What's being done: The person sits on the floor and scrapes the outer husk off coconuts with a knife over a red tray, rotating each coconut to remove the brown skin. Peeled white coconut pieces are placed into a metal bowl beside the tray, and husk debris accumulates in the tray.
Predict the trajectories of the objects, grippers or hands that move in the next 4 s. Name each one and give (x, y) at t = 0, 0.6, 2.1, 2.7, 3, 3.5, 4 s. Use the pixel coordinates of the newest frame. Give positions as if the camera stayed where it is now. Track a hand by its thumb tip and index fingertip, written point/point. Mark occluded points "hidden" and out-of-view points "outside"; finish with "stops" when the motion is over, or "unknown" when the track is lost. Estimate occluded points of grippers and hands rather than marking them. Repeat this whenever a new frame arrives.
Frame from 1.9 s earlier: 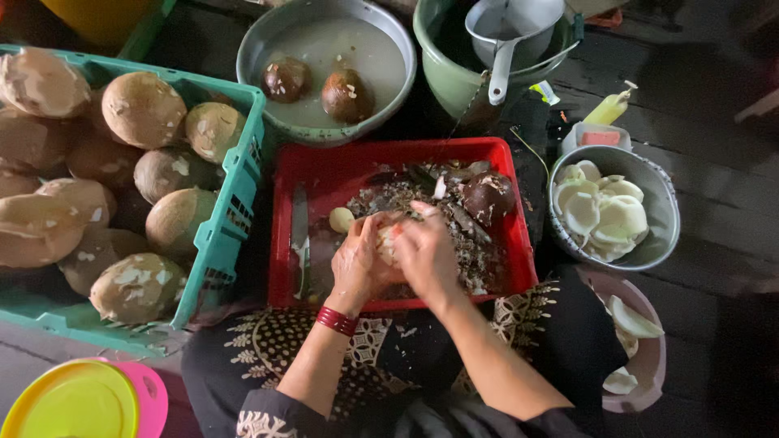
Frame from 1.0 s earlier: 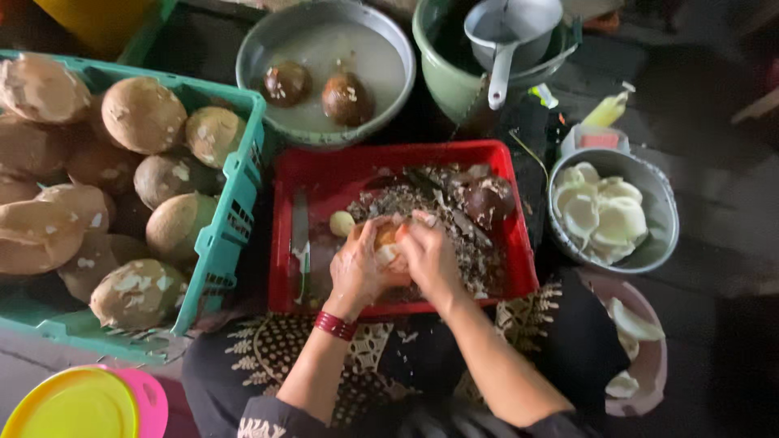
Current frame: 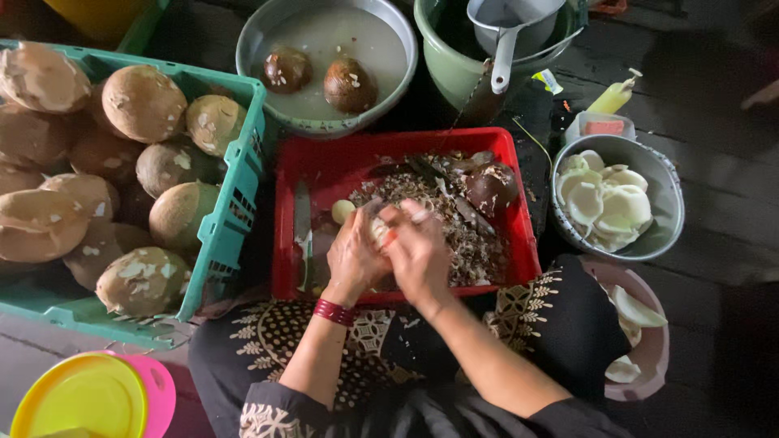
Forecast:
left hand: (402, 247)/(376, 198) (411, 266)/(391, 215) (416, 263)/(389, 209) (403, 254)/(390, 210) (411, 258)/(379, 207) (410, 248)/(387, 204) (393, 237)/(374, 195)
right hand: (395, 230)/(395, 215) (403, 212)/(398, 199) (411, 220)/(409, 210) (414, 215)/(405, 211) (412, 221)/(405, 217) (406, 223)/(398, 215) (403, 227)/(404, 216)

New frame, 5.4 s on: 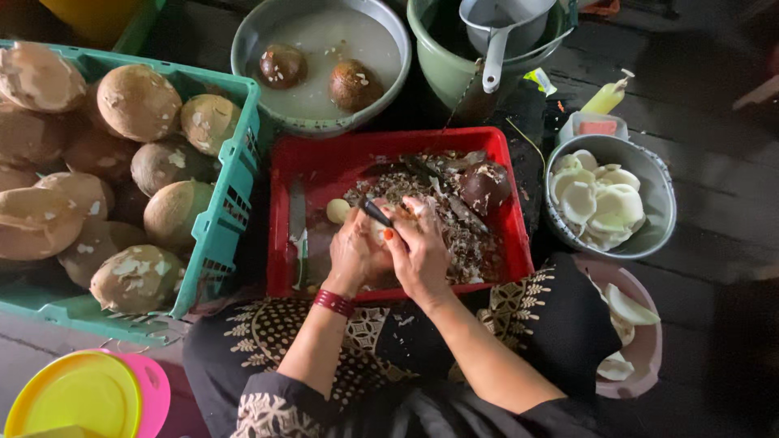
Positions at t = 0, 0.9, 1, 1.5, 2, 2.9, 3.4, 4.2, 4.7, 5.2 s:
small dark peeling knife: (379, 214) (416, 215) (415, 214) (411, 209) (407, 204) (422, 206) (406, 188) (408, 204) (427, 193) (415, 202)
left hand: (400, 238)/(382, 197) (407, 256)/(391, 207) (400, 266)/(395, 214) (405, 259)/(384, 208) (405, 261)/(389, 213) (405, 248)/(381, 205) (404, 260)/(378, 199) (409, 257)/(380, 208) (398, 262)/(373, 201) (394, 274)/(360, 207)
right hand: (398, 216)/(393, 210) (407, 213)/(399, 213) (412, 212)/(400, 215) (404, 207)/(394, 200) (414, 201)/(402, 200) (415, 207)/(406, 214) (410, 207)/(398, 202) (418, 208)/(407, 204) (425, 212)/(415, 208) (422, 217)/(414, 210)

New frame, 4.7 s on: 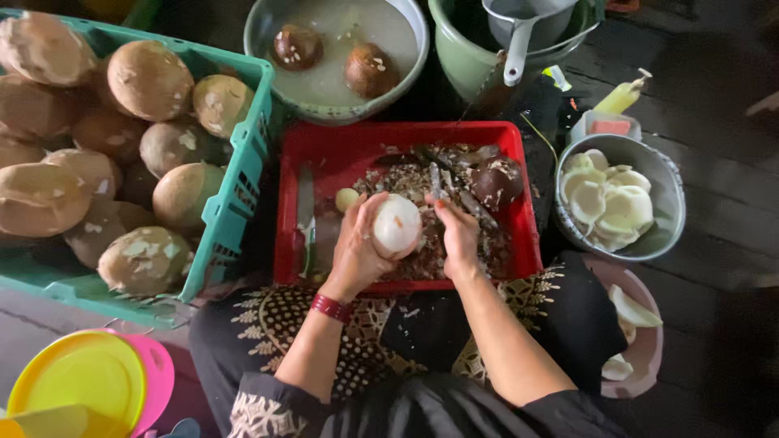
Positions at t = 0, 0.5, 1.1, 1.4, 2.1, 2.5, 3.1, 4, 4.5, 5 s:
peeled white coconut: (396, 226) (390, 226) (366, 215) (342, 204) (351, 212) (348, 211) (344, 207) (347, 193) (331, 187) (333, 194)
small dark peeling knife: (436, 186) (423, 194) (411, 201) (432, 211) hidden hidden hidden hidden hidden hidden
large knife with grey handle: (475, 207) (475, 207) (475, 207) (475, 207) (475, 207) (465, 193) (400, 190) (378, 233) (388, 170) (367, 204)
left hand: (405, 254)/(382, 192) (400, 267)/(369, 198) (378, 235)/(336, 194) (308, 216)/(333, 186) (308, 199)/(348, 182) (305, 193)/(351, 179) (296, 193)/(345, 177) (287, 194)/(343, 174) (300, 190)/(324, 165) (311, 186)/(325, 176)
right hand: (433, 206)/(424, 201) (431, 210)/(422, 202) (419, 218)/(408, 210) (439, 221)/(439, 214) (468, 211)/(477, 195) (482, 210)/(491, 191) (434, 231)/(440, 228) (382, 250)/(390, 252) (399, 237)/(399, 242) (404, 250)/(408, 256)

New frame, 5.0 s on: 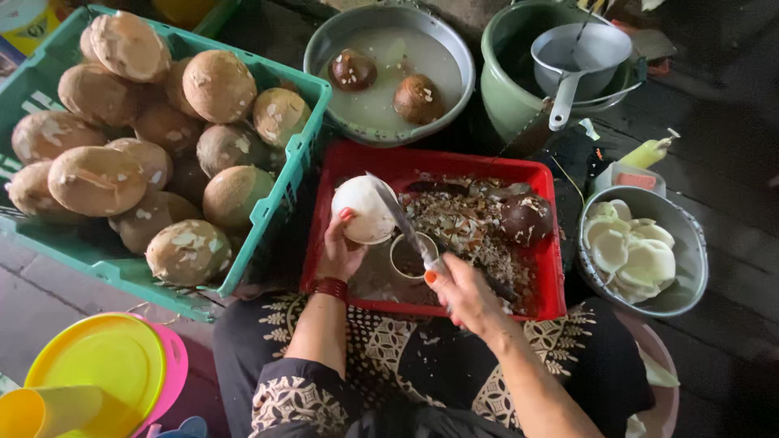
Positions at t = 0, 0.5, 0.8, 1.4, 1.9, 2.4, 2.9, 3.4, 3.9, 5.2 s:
peeled white coconut: (364, 209) (379, 218) (374, 212) (401, 235) (380, 231) (401, 234) (419, 240) (385, 257) (377, 104) (379, 92)
white coconut half: hidden hidden hidden hidden hidden hidden hidden (454, 235) (411, 102) (409, 93)
large knife with grey handle: (402, 224) (404, 220) (485, 223) stops
left hand: (345, 199)/(358, 192) (369, 212)/(379, 201) (355, 210)/(364, 190) (412, 245)/(392, 208) (399, 239)/(370, 211) (402, 254)/(383, 212) (399, 268)/(399, 216) (347, 248)/(398, 220) (397, 115)/(370, 71) (373, 62)/(369, 51)
right hand: (431, 273)/(433, 279) (431, 268)/(438, 273) (476, 249)/(490, 222) (414, 268)/(419, 208) (405, 249)/(400, 212) (414, 237)/(420, 198) (450, 246)/(445, 210) (435, 267)/(434, 252) (407, 101)/(401, 69) (418, 65)/(416, 45)

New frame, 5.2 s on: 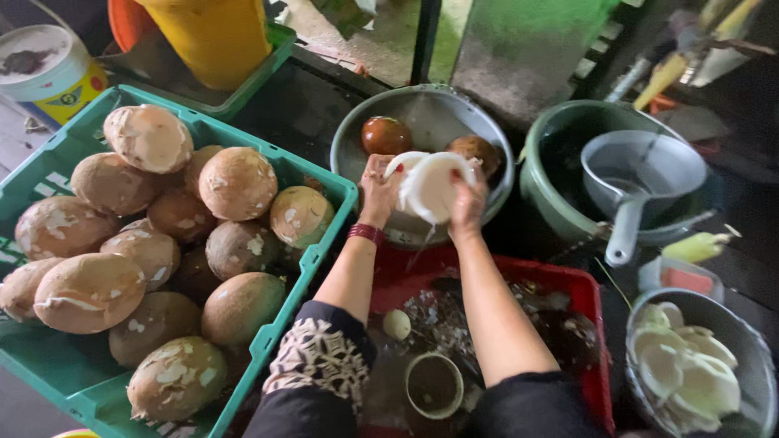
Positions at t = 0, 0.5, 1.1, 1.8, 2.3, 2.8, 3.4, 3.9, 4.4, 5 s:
peeled white coconut: (407, 178) (442, 252) (420, 313) (490, 350) outside hidden hidden hidden hidden hidden
white coconut half: (439, 186) (450, 252) (639, 360) hidden hidden hidden hidden hidden hidden hidden
small dark peeling knife: hidden hidden hidden hidden hidden hidden hidden (504, 369) (510, 328) (475, 326)
left hand: (403, 147)/(400, 135) (427, 266)/(426, 223) (413, 322)/(416, 303) (476, 307)/(494, 311) (397, 311)/(376, 279) (398, 310)/(380, 315) (388, 329)/(361, 281) (386, 315)/(383, 286) (394, 306)/(398, 290) (395, 308)/(401, 292)
right hand: (452, 160)/(452, 138) (457, 255)/(464, 228) (636, 365)/(644, 344) (568, 407)/(584, 360) outside outside/(739, 432) (539, 353)/(532, 347) (512, 395)/(514, 353) (496, 357)/(505, 315) (479, 354)/(481, 323)

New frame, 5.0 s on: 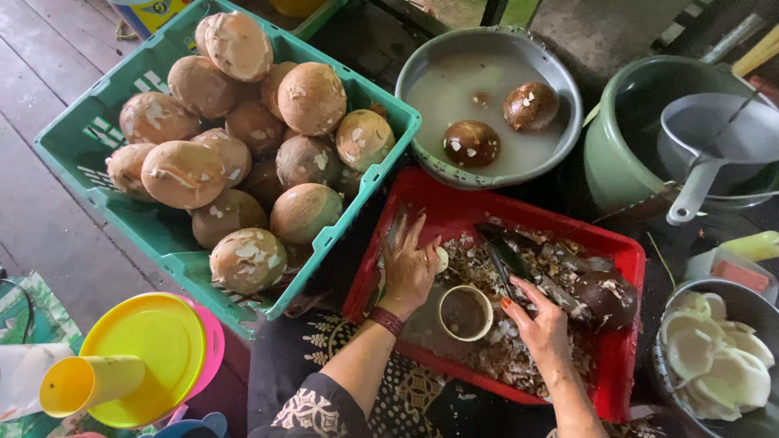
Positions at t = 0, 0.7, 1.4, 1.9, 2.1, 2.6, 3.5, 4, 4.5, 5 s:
small dark peeling knife: (505, 279) (501, 276) (483, 285) (485, 287) (484, 291) (485, 293) hidden hidden hidden hidden
large knife with grey handle: (550, 287) (550, 287) (550, 287) (550, 287) (550, 287) (550, 287) (541, 270) (534, 267) (632, 298) (513, 267)
tan broken coconut: (237, 46) (238, 46) (432, 75) (424, 129) (424, 128) (422, 140) (465, 102) (457, 233) (471, 267) (466, 262)
left hand: (432, 247)/(439, 235) (275, 57)/(254, 11) (431, 91)/(415, 80) (445, 140)/(435, 138) (443, 137)/(435, 135) (439, 132)/(433, 129) (431, 80)/(465, 71) (463, 265)/(459, 227) (456, 279)/(468, 249) (468, 290)/(472, 260)
right hand: (504, 304)/(512, 277) (501, 307)/(511, 279) (487, 312)/(494, 282) (482, 310)/(495, 281) (486, 316)/(495, 285) (488, 311)/(495, 291) (527, 300)/(549, 268) (539, 291)/(558, 264) (601, 290)/(582, 282) (510, 285)/(524, 241)

